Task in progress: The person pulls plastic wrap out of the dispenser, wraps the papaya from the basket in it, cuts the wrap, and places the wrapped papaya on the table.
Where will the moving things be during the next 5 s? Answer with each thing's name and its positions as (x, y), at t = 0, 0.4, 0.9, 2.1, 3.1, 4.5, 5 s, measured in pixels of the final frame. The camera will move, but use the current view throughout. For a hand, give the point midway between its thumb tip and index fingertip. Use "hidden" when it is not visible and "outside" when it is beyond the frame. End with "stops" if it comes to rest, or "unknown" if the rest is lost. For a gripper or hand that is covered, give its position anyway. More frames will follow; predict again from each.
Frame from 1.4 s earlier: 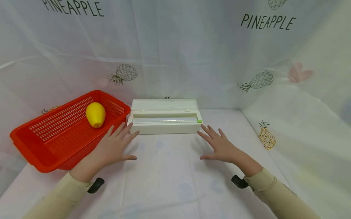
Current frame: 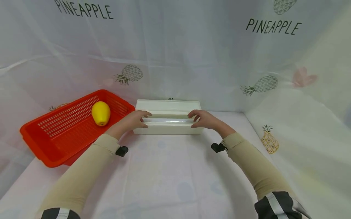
clear plastic wrap sheet: (168, 121) (169, 121) (169, 121) (169, 117) (170, 113) (170, 106) (171, 103)
left hand: (149, 122) (148, 121) (143, 120) (143, 113) (142, 106) (142, 90) (140, 84)
right hand: (191, 123) (191, 123) (196, 121) (196, 112) (200, 105) (205, 90) (208, 83)

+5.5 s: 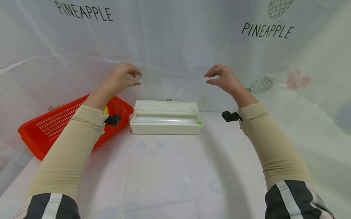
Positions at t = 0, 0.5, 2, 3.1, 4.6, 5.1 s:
clear plastic wrap sheet: (170, 100) (170, 97) (171, 115) (166, 149) (163, 158) (163, 158)
left hand: (139, 78) (139, 72) (128, 114) (122, 179) (128, 193) (129, 185)
right hand: (208, 78) (210, 71) (218, 110) (213, 168) (200, 188) (197, 180)

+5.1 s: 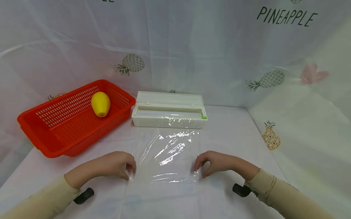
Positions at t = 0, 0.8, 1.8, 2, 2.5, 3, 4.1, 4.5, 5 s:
yellow papaya: (101, 104) (101, 104) (101, 104) (102, 103) (99, 103) (99, 95) (146, 100) (164, 125) (171, 135)
left hand: (130, 180) (119, 126) (107, 105) (106, 106) (103, 108) (103, 97) (144, 109) (160, 139) (166, 149)
right hand: (200, 178) (194, 138) (178, 139) (178, 140) (177, 141) (176, 133) (180, 122) (182, 122) (185, 131)

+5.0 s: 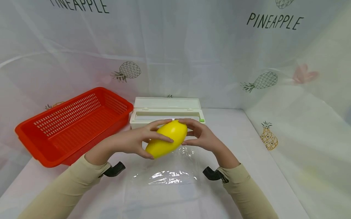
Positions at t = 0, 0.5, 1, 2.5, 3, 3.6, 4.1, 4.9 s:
yellow papaya: (167, 139) (169, 130) (166, 140) (164, 143) stops
left hand: (163, 152) (159, 131) (159, 139) (152, 146) (144, 176) (135, 190) (132, 187) (131, 185)
right hand: (181, 134) (183, 130) (180, 141) (185, 149) (195, 170) (200, 185) (200, 184) (202, 180)

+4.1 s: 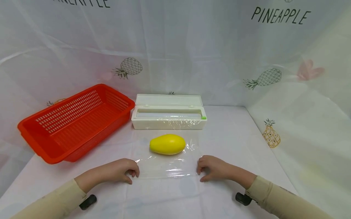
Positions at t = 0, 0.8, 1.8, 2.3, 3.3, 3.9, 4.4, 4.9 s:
clear plastic wrap sheet: (167, 158) (167, 158) (167, 146) (169, 139) stops
left hand: (134, 184) (133, 182) (131, 154) (134, 140) (140, 132) (144, 139) (147, 141) (146, 142)
right hand: (201, 182) (204, 178) (208, 151) (206, 136) (197, 128) (195, 136) (199, 140) (196, 126)

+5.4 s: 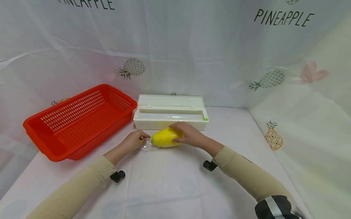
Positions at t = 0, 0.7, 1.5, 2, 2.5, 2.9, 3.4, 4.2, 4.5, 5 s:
yellow papaya: (168, 137) (168, 136) (170, 136) (172, 136) (171, 136) (170, 134) stops
clear plastic wrap sheet: (167, 137) (168, 136) (171, 135) (172, 134) (172, 134) (170, 132) stops
left hand: (148, 141) (150, 132) (169, 138) (169, 137) (170, 137) (167, 135) (168, 133) stops

